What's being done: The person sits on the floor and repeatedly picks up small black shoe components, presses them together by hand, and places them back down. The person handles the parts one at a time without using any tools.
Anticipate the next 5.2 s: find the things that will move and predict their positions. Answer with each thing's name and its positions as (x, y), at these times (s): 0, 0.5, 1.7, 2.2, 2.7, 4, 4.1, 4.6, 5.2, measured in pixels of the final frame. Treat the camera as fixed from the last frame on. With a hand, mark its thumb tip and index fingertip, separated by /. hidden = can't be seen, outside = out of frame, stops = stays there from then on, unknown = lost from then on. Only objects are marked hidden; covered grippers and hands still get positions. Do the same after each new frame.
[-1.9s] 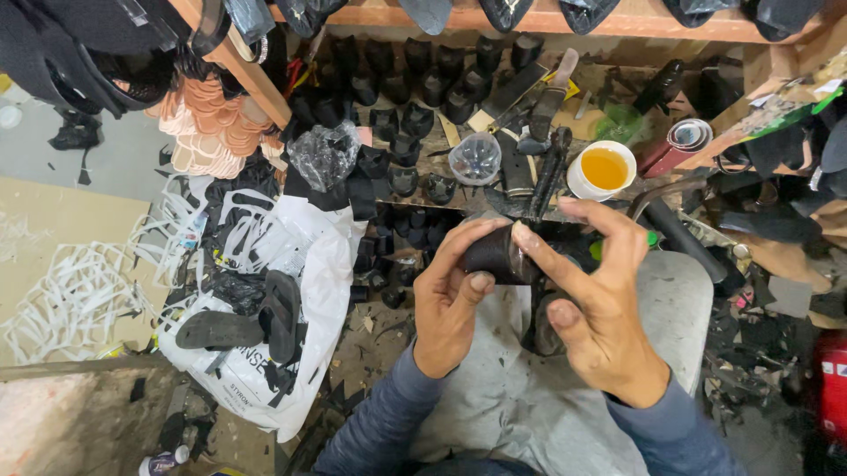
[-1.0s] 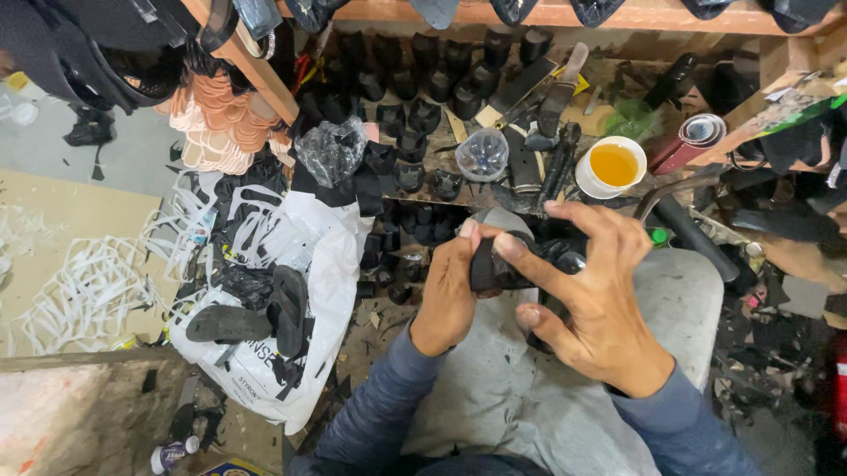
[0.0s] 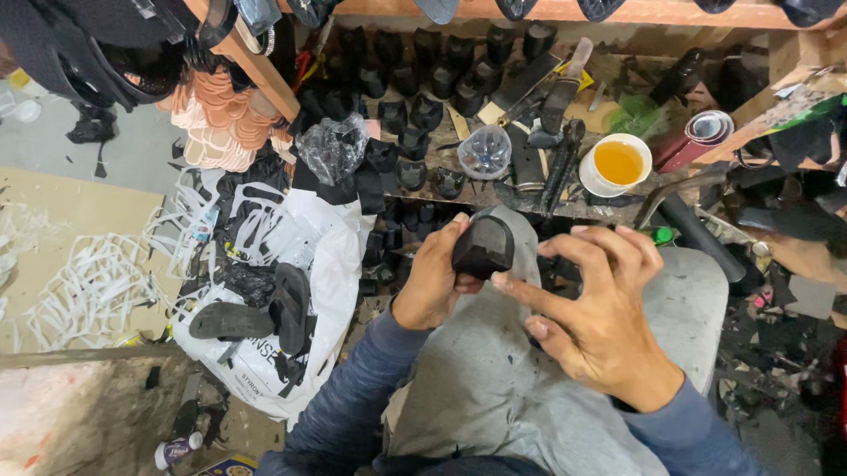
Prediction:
black shoe heel block: (483, 247) (485, 241) (378, 318) (385, 306) stops
black shoe heel block: hidden hidden hidden hidden (368, 303) (438, 285) (436, 278) (473, 254) (502, 254)
left hand: (456, 213)/(482, 240) (444, 216)/(480, 232) (396, 315)/(366, 315) (378, 319)/(354, 304) (364, 295)/(354, 292) (458, 296)/(430, 258) (453, 293)/(427, 252) (456, 276)/(452, 232) (473, 271)/(470, 241)
right hand: (528, 308)/(505, 264) (508, 291)/(497, 237) unknown

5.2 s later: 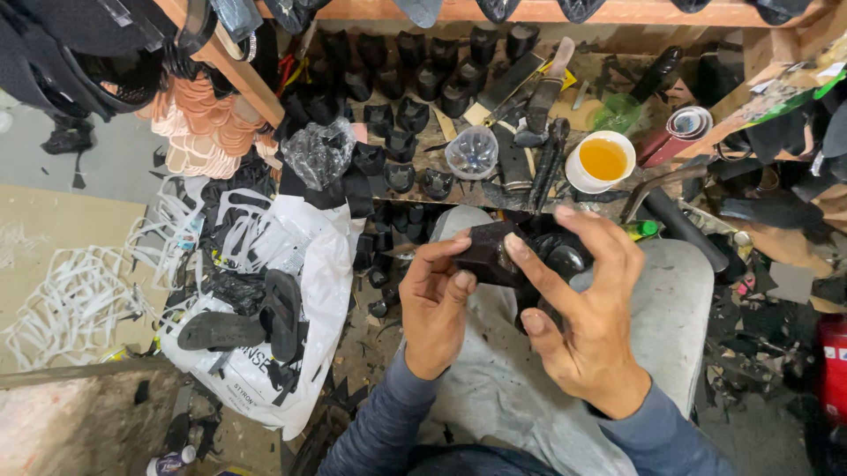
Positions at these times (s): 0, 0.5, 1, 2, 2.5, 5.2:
black shoe heel block: (492, 254) (493, 247) (484, 260) (475, 265) (475, 260) hidden
left hand: (464, 272)/(460, 242) (472, 271)/(463, 238) (483, 295)/(466, 231) (440, 236)/(480, 261) (442, 227)/(466, 262) (363, 277)/(346, 283)
right hand: (521, 313)/(511, 246) (533, 325)/(499, 265) (549, 325)/(511, 247) (497, 308)/(483, 243) (484, 322)/(466, 265) (718, 234)/(707, 230)

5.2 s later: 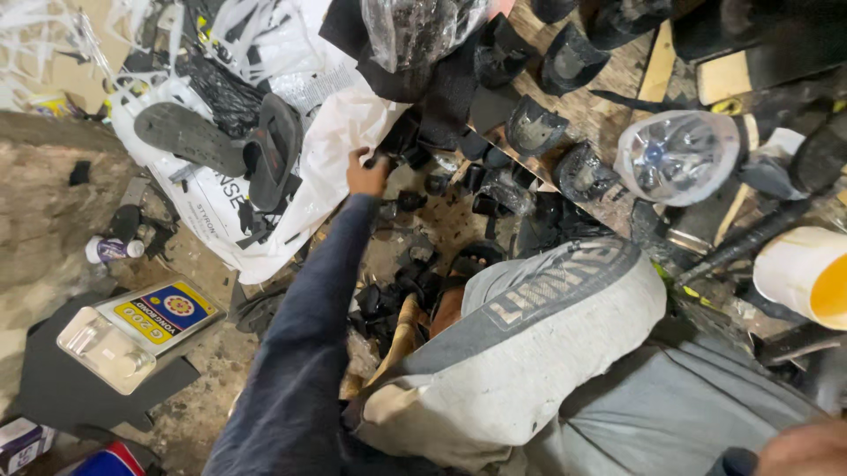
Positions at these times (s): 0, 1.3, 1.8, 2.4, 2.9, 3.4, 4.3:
black shoe heel block: (375, 159) (634, 363) (639, 404) (637, 426) (646, 469) (595, 377) (559, 338)
left hand: (391, 146)/(368, 140) (609, 387)/(615, 342) (607, 414)/(608, 399) (598, 430)/(630, 416) (583, 452)/(647, 371) (547, 314)/(614, 320) (557, 278)/(569, 323)
right hand: outside/(841, 384) outside/(774, 437) outside/(722, 457) outside/(688, 457) outside/(656, 443) outside/(626, 431) outside/(594, 409)

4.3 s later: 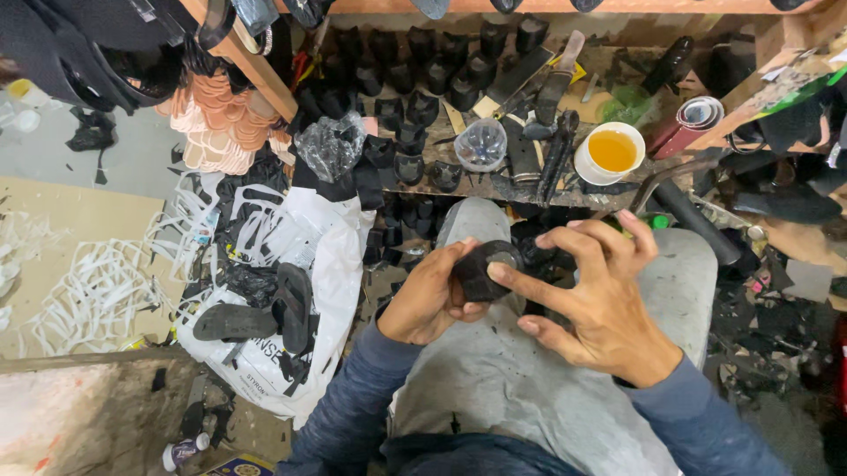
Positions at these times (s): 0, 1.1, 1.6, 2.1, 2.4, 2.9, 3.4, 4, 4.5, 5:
black shoe heel block: (486, 271) (395, 293) (413, 310) stops
black shoe heel block: hidden hidden hidden hidden hidden hidden (416, 265) (483, 248) (527, 245) (523, 250)
left hand: (466, 241)/(493, 264) (410, 301)/(392, 294) (426, 310)/(398, 312) (424, 293)/(398, 278) (458, 288)/(429, 269) (466, 286)/(432, 275) (408, 280)/(398, 257) (478, 267)/(469, 229) (541, 284)/(510, 237) (538, 288)/(509, 239)
right hand: (525, 322)/(502, 276) (679, 117)/(661, 124) (679, 177)/(659, 174) (682, 200)/(667, 195) (654, 187)/(652, 176) (642, 182)/(689, 132) (634, 167)/(661, 123) (601, 174)/(617, 177) (562, 292)/(547, 223) (576, 308)/(542, 228)

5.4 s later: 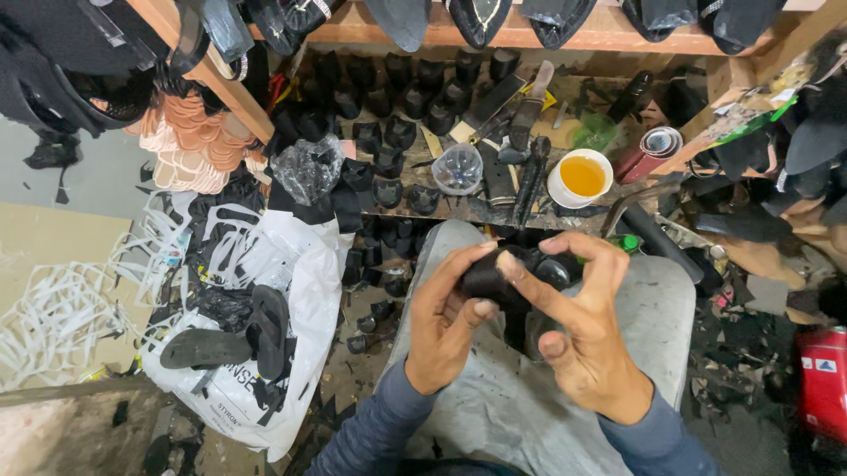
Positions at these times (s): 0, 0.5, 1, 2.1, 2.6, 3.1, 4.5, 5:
black shoe heel block: (495, 278) (484, 283) (488, 298) (451, 255) (322, 346) (377, 375) hidden hidden
left hand: (491, 303)/(486, 249) (441, 257)/(494, 255) (462, 255)/(484, 278) (413, 242)/(451, 235) (331, 338)/(314, 348) (389, 362)/(365, 378) (391, 299)/(379, 286) (407, 323)/(400, 297)
right hand: (547, 339)/(509, 261) (528, 339)/(493, 272) (498, 342)/(473, 281) (483, 308)/(459, 272) unknown

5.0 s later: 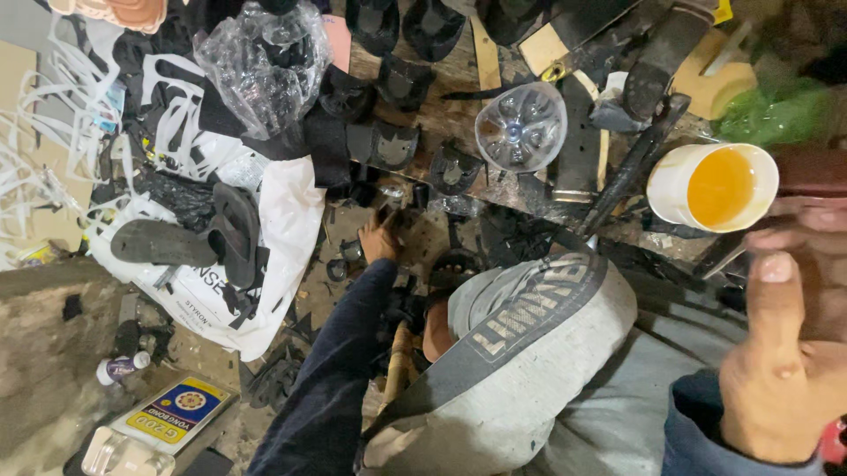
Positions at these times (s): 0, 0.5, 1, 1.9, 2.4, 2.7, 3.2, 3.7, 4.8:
black shoe heel block: hidden hidden (414, 208) (481, 305) (539, 297) (557, 320) (550, 329) (539, 329) (507, 336)
left hand: (401, 233)/(399, 203) (417, 221)/(396, 197) (423, 215)/(411, 191) (476, 353)/(475, 239) (544, 339)/(513, 283) (567, 359)/(530, 319) (558, 366)/(524, 323) (519, 359)/(533, 281) (503, 276)/(519, 316)
right hand: (775, 261)/(786, 230) (769, 272)/(792, 243) (722, 252)/(842, 196) (653, 169)/(707, 130) (716, 340)/(666, 281) outside/(613, 350) outside/(593, 357) outside/(573, 363) (533, 429)/(524, 363)

